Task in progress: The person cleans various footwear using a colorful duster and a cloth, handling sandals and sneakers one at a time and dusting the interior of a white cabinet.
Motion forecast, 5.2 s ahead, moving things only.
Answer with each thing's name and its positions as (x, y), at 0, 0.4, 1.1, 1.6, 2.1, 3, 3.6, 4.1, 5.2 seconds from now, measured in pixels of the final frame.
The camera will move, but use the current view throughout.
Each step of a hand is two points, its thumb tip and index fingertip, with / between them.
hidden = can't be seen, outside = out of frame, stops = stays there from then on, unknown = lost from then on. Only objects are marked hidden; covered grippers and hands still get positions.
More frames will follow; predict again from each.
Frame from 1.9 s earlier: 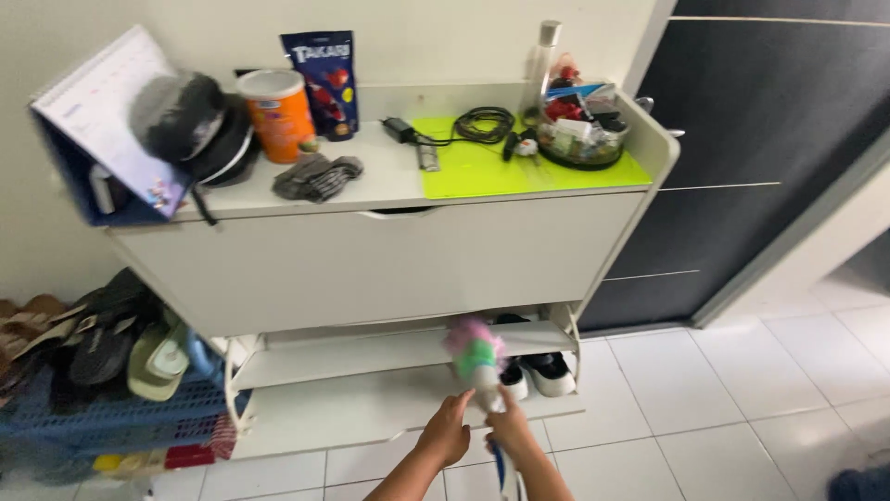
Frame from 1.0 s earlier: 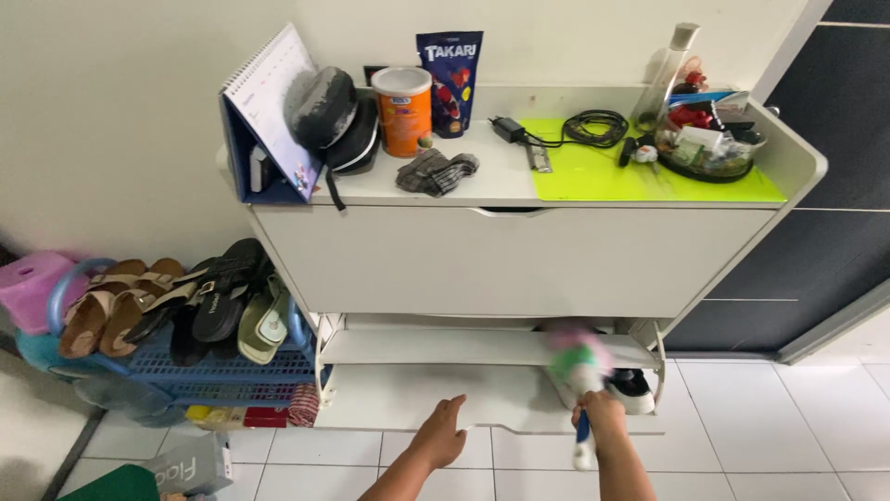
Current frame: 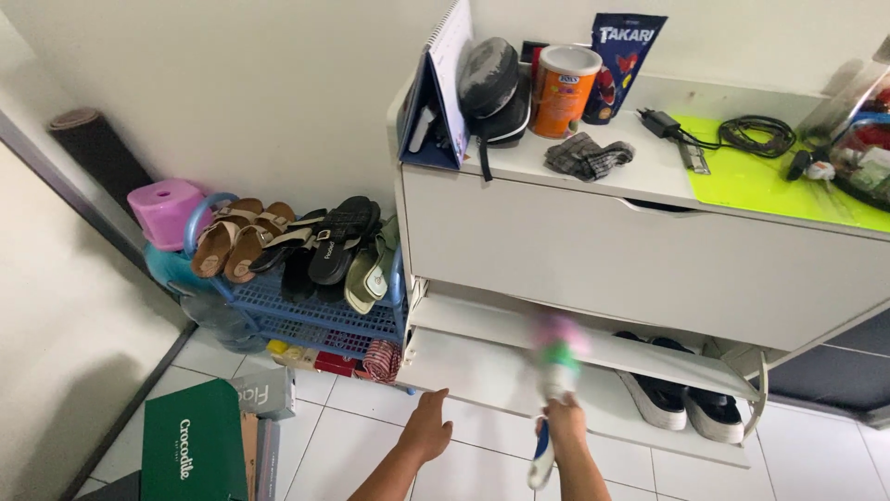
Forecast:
rainbow feather duster: (559, 370) (457, 361) (436, 343) (451, 342) (434, 337) (617, 399) (607, 392) (567, 385) (777, 422)
left hand: (450, 423)/(445, 389) (456, 429)/(451, 394) (452, 427)/(448, 392) (453, 427)/(446, 395) (446, 430)/(441, 397) (479, 441)/(477, 406) (460, 433)/(452, 403) (500, 440)/(496, 408) (672, 494)/(670, 464)
right hand: (543, 403)/(554, 386) (496, 419)/(503, 390) (467, 391)/(478, 364) (463, 392)/(477, 364) (459, 395)/(474, 369) (565, 427)/(584, 414) (563, 423)/(578, 411) (595, 447)/(592, 430) (787, 480)/(770, 456)

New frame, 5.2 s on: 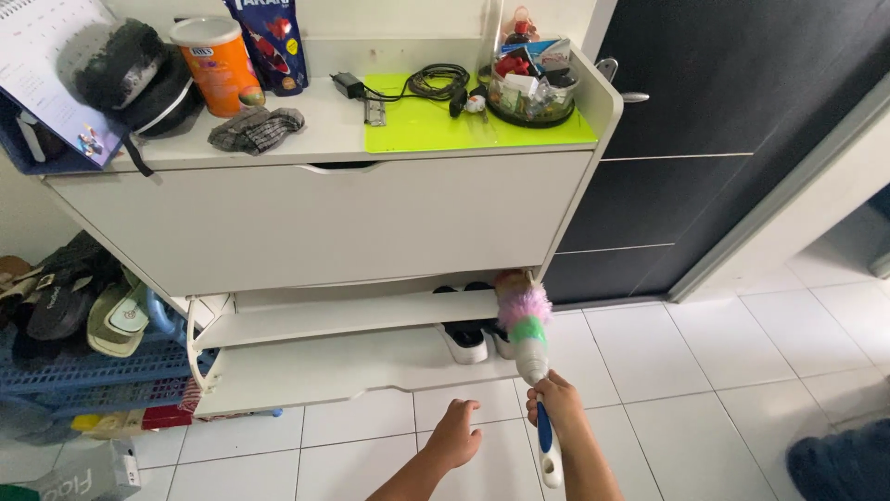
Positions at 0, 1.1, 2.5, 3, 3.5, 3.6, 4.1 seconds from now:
rainbow feather duster: (528, 338) (471, 319) (492, 356) (524, 376) (518, 387) (485, 404) (524, 409)
pair of black sandals with white soles: (480, 335) (502, 344) (442, 386) (442, 393) (443, 387) (435, 386) (442, 386)
left hand: (479, 430)/(476, 404) (489, 373)/(485, 350) (441, 422)/(436, 409) (436, 439)/(431, 425) (439, 441)/(434, 428) (440, 440)/(435, 426) (443, 427)/(440, 411)
right hand: (537, 385)/(531, 369) (488, 356)/(492, 338) (515, 435)/(518, 397) (551, 473)/(558, 428) (545, 493)/(555, 448) outside/(544, 456) outside/(554, 462)

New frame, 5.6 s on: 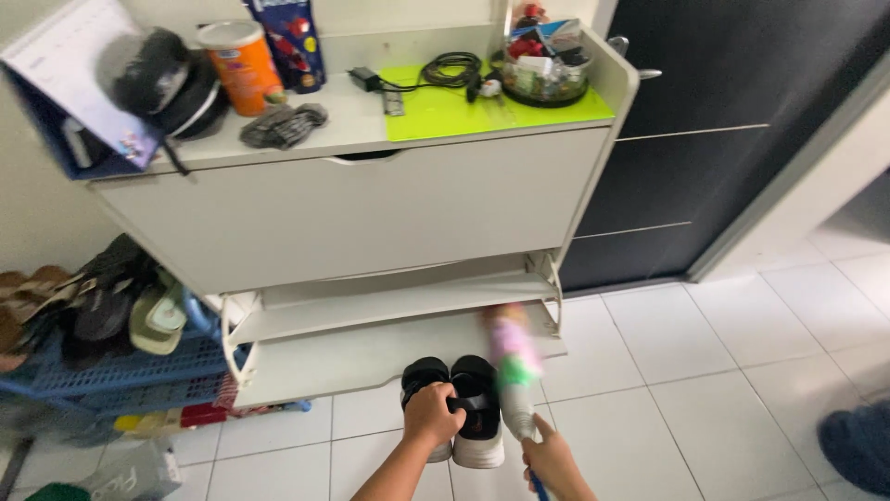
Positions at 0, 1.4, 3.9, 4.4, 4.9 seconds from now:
rainbow feather duster: (516, 374) (325, 396) hidden outside (267, 458)
pair of black sandals with white soles: (453, 405) outside (114, 267) stops
left hand: (458, 411)/(448, 403) outside (109, 357)/(65, 311) (245, 498)/(232, 460) (276, 459)/(283, 480)
right hand: (534, 438)/(541, 417) (341, 454)/(344, 440) unknown

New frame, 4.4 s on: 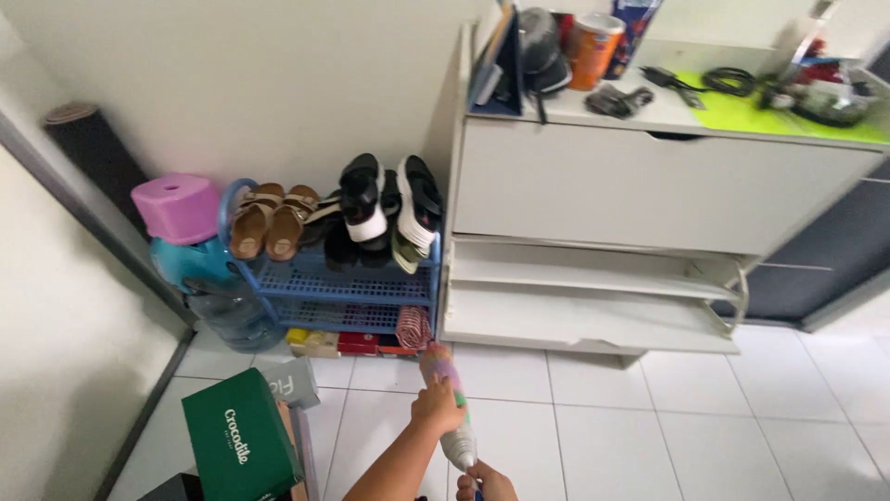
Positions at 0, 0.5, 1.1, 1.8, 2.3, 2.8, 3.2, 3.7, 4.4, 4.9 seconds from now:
rainbow feather duster: (453, 422) (490, 376) (482, 338) (477, 331) (614, 322) (572, 312) (496, 311) (487, 315) (500, 324) (464, 339)
left hand: (461, 405)/(444, 374) (498, 378)/(483, 401) (491, 338)/(484, 365) (496, 359)/(489, 381) (500, 381)/(479, 381) (510, 375)/(488, 369) (483, 374)/(460, 368) (470, 384)/(446, 378) (491, 379)/(470, 374) (467, 373)/(451, 375)
right hand: (470, 464)/(460, 455) (496, 455)/(503, 440) (494, 423)/(518, 396) (496, 403)/(504, 360) (583, 367)/(602, 350) (566, 364)/(578, 345) (529, 363)/(534, 337) (516, 368)/(522, 340) (510, 391)/(518, 364) (477, 404)/(485, 375)

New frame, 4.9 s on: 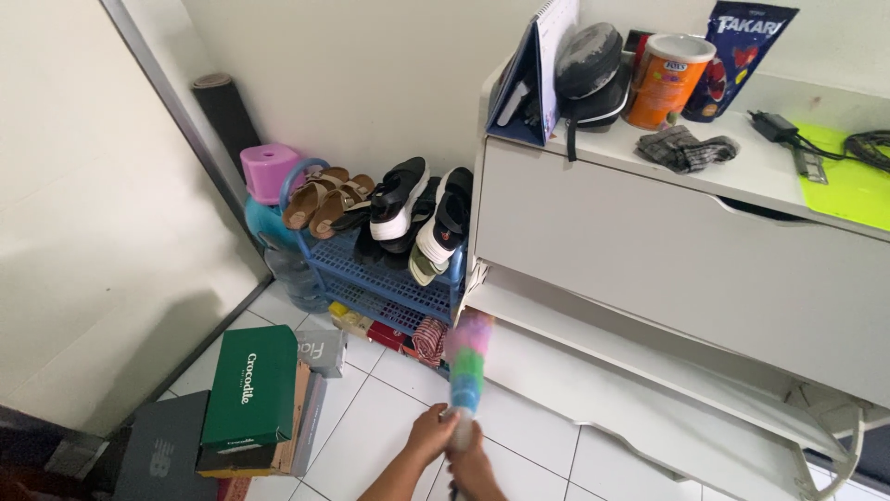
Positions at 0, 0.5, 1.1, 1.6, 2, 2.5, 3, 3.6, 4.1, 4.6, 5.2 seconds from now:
rainbow feather duster: (467, 374) (640, 434) outside (771, 480) (665, 442) (786, 481) (711, 448) outside outside (573, 453) (563, 440)
left hand: (455, 411)/(443, 406) (503, 442)/(490, 419) (624, 492)/(611, 460) (638, 481)/(624, 457) (645, 489)/(631, 464) (632, 484)/(617, 458) (613, 481)/(598, 455) outside/(623, 485) outside (531, 500)/(529, 468) (471, 471)/(467, 442)
right hand: (452, 448)/(478, 421) (583, 478)/(631, 483) outside outside outside outside outside outside outside outside outside

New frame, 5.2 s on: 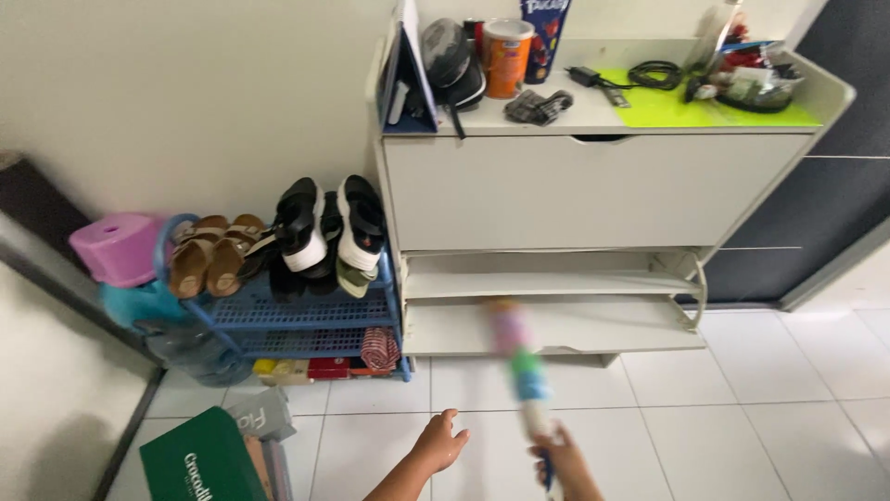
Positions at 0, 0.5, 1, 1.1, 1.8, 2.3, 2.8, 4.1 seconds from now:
rainbow feather duster: (524, 370) (451, 374) (444, 370) (484, 361) (546, 364) (540, 358) (459, 347) (663, 348)
left hand: (467, 433)/(452, 413) (446, 431)/(432, 411) (442, 431)/(428, 410) (438, 432)/(424, 412) (410, 431)/(397, 411) (425, 421)/(412, 399) (456, 427)/(441, 404) (547, 422)/(528, 402)
right hand: (533, 437)/(551, 418) (483, 449)/(497, 423) (472, 433)/(487, 408) (490, 419)/(509, 401) (508, 409)/(524, 403) (522, 411)/(540, 399) (486, 418)/(497, 390) (650, 396)/(672, 382)

